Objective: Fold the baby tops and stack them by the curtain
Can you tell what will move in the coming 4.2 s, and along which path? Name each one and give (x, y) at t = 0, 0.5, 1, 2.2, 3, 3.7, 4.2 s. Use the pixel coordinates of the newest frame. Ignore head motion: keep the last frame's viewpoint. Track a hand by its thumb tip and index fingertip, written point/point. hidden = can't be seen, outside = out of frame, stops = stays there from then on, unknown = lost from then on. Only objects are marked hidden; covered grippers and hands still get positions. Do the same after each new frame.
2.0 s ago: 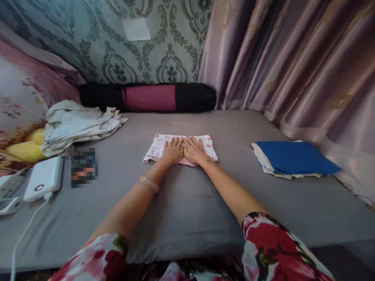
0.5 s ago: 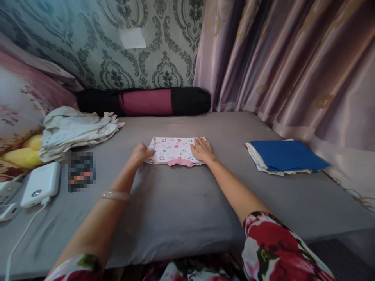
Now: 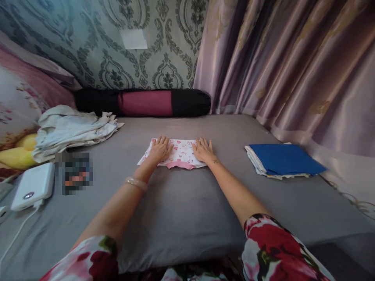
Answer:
left hand: (172, 146)/(169, 140) (169, 145)/(166, 142) (164, 145)/(162, 142) (148, 145)/(151, 140) (142, 146)/(145, 140) (138, 146)/(140, 139) (157, 145)/(160, 138)
right hand: (193, 144)/(197, 140) (193, 145)/(197, 141) (185, 146)/(188, 141) (165, 149)/(169, 142) (157, 148)/(161, 142) (145, 149)/(150, 142) (164, 145)/(166, 139)

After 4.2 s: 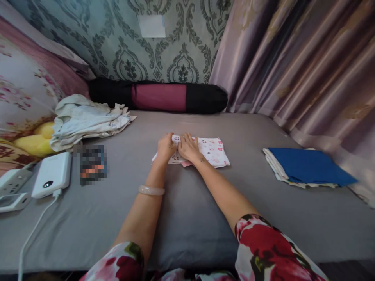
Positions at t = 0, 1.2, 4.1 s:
pink patterned baby top: (193, 151) (189, 151) (201, 148)
left hand: (170, 141)/(174, 134) (187, 148)/(185, 143) (178, 138)/(173, 137)
right hand: (179, 142)/(180, 135) (197, 147)/(197, 140) (230, 145)/(236, 147)

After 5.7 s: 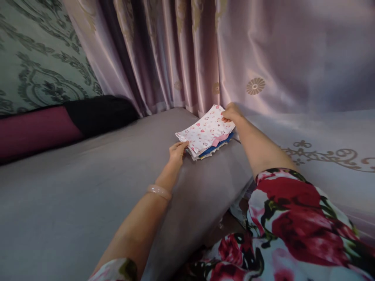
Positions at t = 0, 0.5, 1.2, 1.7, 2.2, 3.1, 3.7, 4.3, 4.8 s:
pink patterned baby top: (206, 132) (204, 134) (202, 138) (201, 138) (197, 139) stops
left hand: (190, 141)/(187, 144) (190, 142)/(187, 147) (193, 148)/(184, 141) (192, 152)/(188, 146) (151, 166)/(149, 161) (98, 186)/(87, 177) (29, 204)/(35, 204) outside unknown
right hand: (220, 114)/(222, 117) (221, 117)/(222, 119) (218, 126)/(219, 125) (211, 128)/(214, 126) (197, 131)/(199, 129) (181, 139)/(182, 126) (96, 196)/(101, 182) (96, 196)/(99, 182) (93, 198)/(97, 184)

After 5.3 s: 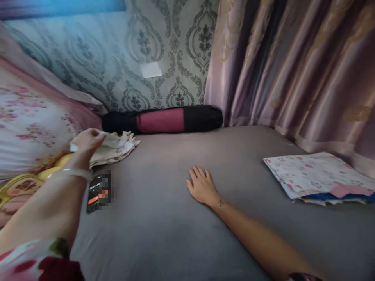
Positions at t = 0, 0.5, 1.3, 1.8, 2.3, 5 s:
white baby top with bear: (132, 140) (145, 138) (188, 155) (185, 154) (208, 150) (196, 136)
right hand: (188, 180)/(189, 170) (188, 180)/(189, 171) (197, 165)/(196, 167) (211, 152)/(210, 153) (235, 115)/(232, 118) (224, 105)/(221, 109)

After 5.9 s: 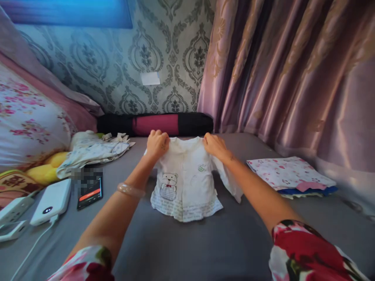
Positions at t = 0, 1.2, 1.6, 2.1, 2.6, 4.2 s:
white baby top with bear: (186, 180) (186, 182) (185, 173) (185, 171) (185, 169) hidden
left hand: (168, 138)/(168, 141) (177, 150)/(175, 151) (175, 145)/(174, 146) (177, 146)/(177, 144) (199, 153)/(202, 151) (204, 156)/(202, 150)
right hand: (205, 139)/(204, 140) (194, 151)/(194, 152) (193, 146)/(191, 147) (195, 142)/(195, 145) (208, 154)/(209, 158) unknown

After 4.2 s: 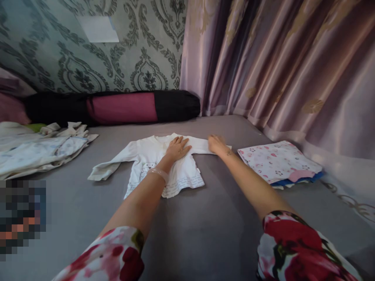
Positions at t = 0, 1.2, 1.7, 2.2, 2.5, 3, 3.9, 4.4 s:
left hand: (189, 147)/(188, 139) (172, 153)/(173, 146) (111, 159)/(107, 155) (112, 166)/(93, 164) (108, 168)/(94, 167) (109, 170)/(100, 171) (89, 163)/(92, 158) (90, 160)/(84, 156)

